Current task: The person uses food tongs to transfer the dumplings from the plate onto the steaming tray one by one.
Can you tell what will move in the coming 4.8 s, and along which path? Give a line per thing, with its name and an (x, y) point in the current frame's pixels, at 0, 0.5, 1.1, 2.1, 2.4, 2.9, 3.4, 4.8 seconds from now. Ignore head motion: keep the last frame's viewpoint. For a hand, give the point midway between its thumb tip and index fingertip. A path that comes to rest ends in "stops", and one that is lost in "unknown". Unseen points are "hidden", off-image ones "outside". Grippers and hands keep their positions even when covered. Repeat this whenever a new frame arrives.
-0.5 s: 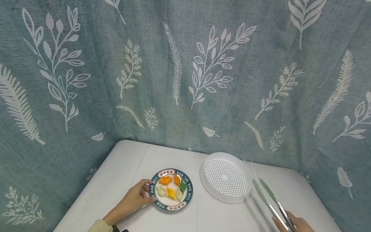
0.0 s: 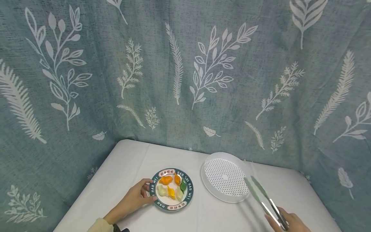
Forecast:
metal tongs with green tips: (267, 204) (258, 202) (248, 201) (229, 202) (222, 204) (211, 206) (204, 205) (199, 198)
right hand: (269, 208) (263, 206) (254, 205) (237, 206) (230, 209) (220, 210) (213, 209) (210, 202)

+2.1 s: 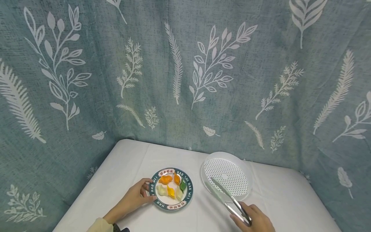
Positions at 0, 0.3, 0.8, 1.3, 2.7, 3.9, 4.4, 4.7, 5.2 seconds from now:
metal tongs with green tips: (228, 201) (222, 203) (211, 205) (203, 205) (199, 197) (198, 195) (203, 198) (208, 195) (216, 191)
green dumpling: (183, 186) (183, 186) (183, 186) (183, 186) (183, 186) (183, 183) (186, 182) (191, 178) (198, 174)
right hand: (236, 206) (230, 208) (220, 209) (213, 208) (210, 202) (208, 198) (213, 201) (217, 198) (224, 194)

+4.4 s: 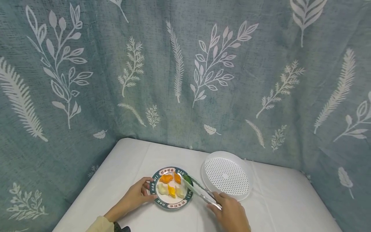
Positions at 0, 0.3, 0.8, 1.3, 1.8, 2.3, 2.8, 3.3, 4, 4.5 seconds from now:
metal tongs with green tips: (203, 194) (208, 191) (216, 187) (224, 181) (231, 181) (242, 181) (247, 179) (249, 178) stops
green dumpling: (187, 179) (191, 175) (199, 170) (207, 164) (216, 163) (228, 163) (235, 164) (237, 165) (237, 168) (237, 170)
right hand: (213, 197) (217, 194) (224, 190) (232, 184) (240, 184) (249, 185) (254, 185) (256, 184) stops

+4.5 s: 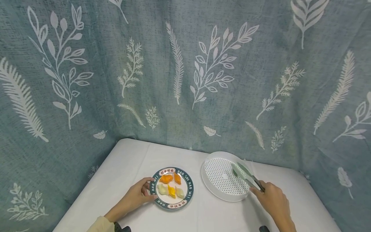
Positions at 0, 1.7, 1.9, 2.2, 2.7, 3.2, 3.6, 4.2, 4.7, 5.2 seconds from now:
metal tongs with green tips: (250, 179) (221, 189) (218, 190) (214, 193) (207, 200) (203, 204) (201, 204) (200, 203) (200, 203) (203, 200)
right hand: (255, 184) (228, 191) (225, 193) (221, 196) (215, 204) (212, 207) (210, 207) (208, 205) (209, 205) (212, 202)

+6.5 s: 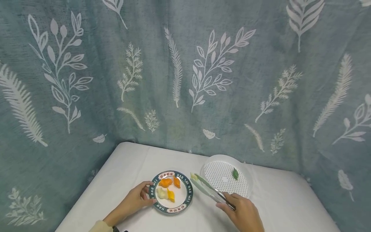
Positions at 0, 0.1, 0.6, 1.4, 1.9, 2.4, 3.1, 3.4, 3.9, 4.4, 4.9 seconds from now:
metal tongs with green tips: (214, 193) (216, 192) (224, 188) (233, 183) (236, 181) (237, 179) (237, 180) (237, 179) (235, 178) (230, 181) (222, 184)
pale white dumpling: (194, 177) (197, 175) (205, 171) (217, 166) (221, 166) (223, 166) (224, 168) stops
right hand: (223, 195) (225, 194) (232, 190) (240, 186) (243, 185) (244, 184) (244, 185) (245, 184) (244, 182) (237, 183) (229, 186)

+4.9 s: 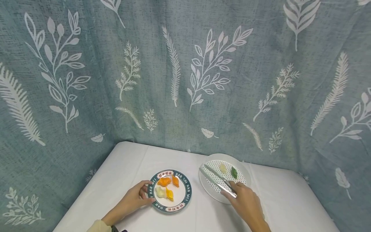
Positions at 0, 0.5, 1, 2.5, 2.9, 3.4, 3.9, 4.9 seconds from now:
metal tongs with green tips: (220, 182) (212, 187) (206, 191) (193, 193) (193, 193) (194, 193) (196, 191) (208, 185)
orange dumpling: (176, 181) (176, 181) (176, 181) (176, 181) (176, 180) (176, 180) (178, 177) (191, 169)
right hand: (228, 184) (220, 189) (214, 192) (201, 195) (200, 194) (200, 193) (204, 193) (216, 187)

